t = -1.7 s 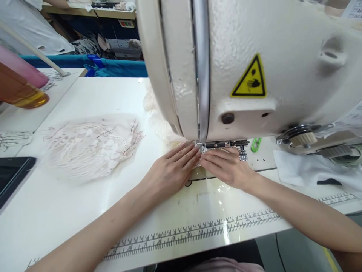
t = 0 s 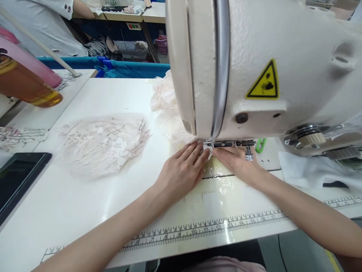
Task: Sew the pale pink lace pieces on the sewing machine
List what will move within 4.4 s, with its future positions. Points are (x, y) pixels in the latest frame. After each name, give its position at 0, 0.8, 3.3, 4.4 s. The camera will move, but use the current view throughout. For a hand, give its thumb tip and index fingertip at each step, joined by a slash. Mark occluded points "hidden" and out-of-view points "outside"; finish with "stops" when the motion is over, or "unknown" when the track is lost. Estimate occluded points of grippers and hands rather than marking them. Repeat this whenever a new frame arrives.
pale pink lace piece: (103, 144) (103, 144) (107, 145) (208, 178)
left hand: (204, 165)/(210, 151) (206, 165)/(209, 153) (121, 146)/(124, 146) (204, 171)/(214, 155)
right hand: (223, 152)/(211, 151) (211, 163)/(210, 153) (226, 159)/(214, 157) unknown

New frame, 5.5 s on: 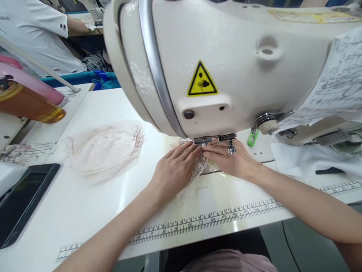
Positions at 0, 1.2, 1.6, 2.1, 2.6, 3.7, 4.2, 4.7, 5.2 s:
pale pink lace piece: (189, 166) (188, 159) (187, 156) (187, 156) (188, 156) (188, 155) (186, 151) stops
left hand: (197, 161)/(202, 148) (184, 159)/(192, 163) (186, 164)/(202, 152) (185, 164)/(201, 151) (196, 166)/(203, 151) (187, 166)/(203, 155) (191, 164)/(200, 151) (193, 166)/(198, 150) (193, 169)/(200, 151)
right hand: (215, 152)/(207, 155) (211, 157)/(200, 155) (209, 158)/(200, 166) (211, 157)/(202, 165) (213, 155)/(205, 161) (211, 155)/(203, 157) (208, 157)/(201, 161) (211, 155)/(202, 160) (210, 152)/(206, 152)

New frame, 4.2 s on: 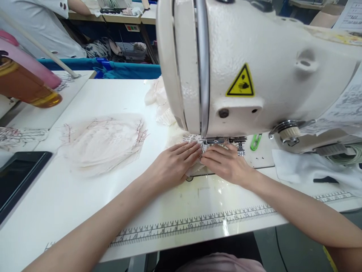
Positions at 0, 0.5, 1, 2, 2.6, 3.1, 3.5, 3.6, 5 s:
left hand: (196, 163)/(204, 151) (197, 165)/(203, 150) (197, 168)/(204, 151) (192, 160)/(201, 158) (192, 165)/(192, 168) (196, 169)/(189, 176) (195, 171)/(204, 151) (195, 171)/(204, 152) (198, 168)/(207, 152)
right hand: (213, 157)/(205, 161) (215, 156)/(206, 160) (216, 153)/(211, 152) (218, 154)/(205, 157) (210, 163)/(205, 167) (206, 170)/(203, 174) (204, 171)/(201, 174) (203, 171)/(201, 174) (217, 159)/(210, 165)

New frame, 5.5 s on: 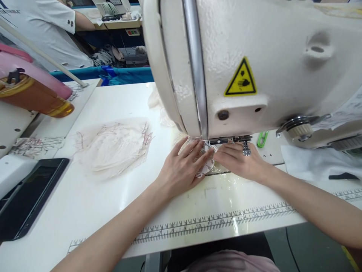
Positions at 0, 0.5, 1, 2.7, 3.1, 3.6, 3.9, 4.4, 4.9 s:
pale pink lace piece: (195, 152) (193, 146) (191, 144) (188, 142) (187, 141) (187, 142) (187, 141) stops
left hand: (206, 169)/(213, 151) (204, 165)/(208, 160) (201, 161)/(206, 154) (206, 161)/(211, 146) (206, 161)/(211, 146) (207, 161)/(209, 146) (206, 162)/(211, 148) (206, 160)/(209, 146) (206, 160)/(208, 144)
right hand: (225, 152)/(218, 159) (217, 159)/(211, 164) (217, 156)/(210, 162) unknown

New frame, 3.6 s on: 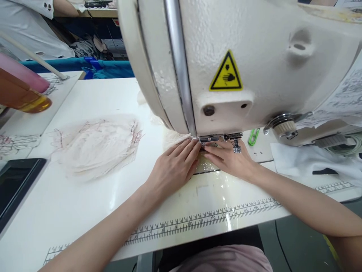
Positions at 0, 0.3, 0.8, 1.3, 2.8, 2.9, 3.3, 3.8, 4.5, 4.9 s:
pale pink lace piece: (96, 147) (96, 147) (96, 147) (96, 147) (100, 148) (102, 147) hidden (182, 185) (184, 190) (191, 193)
left hand: (198, 159)/(201, 144) (198, 160)/(203, 146) (198, 159)/(201, 144) (198, 159)/(200, 142) (114, 144)/(121, 146) (108, 143)/(111, 143) unknown

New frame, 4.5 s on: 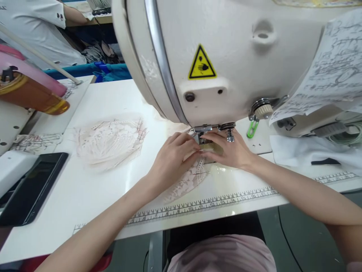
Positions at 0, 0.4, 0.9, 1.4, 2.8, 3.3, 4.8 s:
pale pink lace piece: (182, 175) (189, 178) (196, 181) (195, 175) (190, 163) (188, 160) (193, 159)
right hand: (203, 153)/(202, 137) (206, 161)/(200, 156) (207, 151)/(202, 143) (217, 144)/(203, 144) (217, 140)/(205, 138) (216, 154)/(209, 162) (208, 157)/(207, 159)

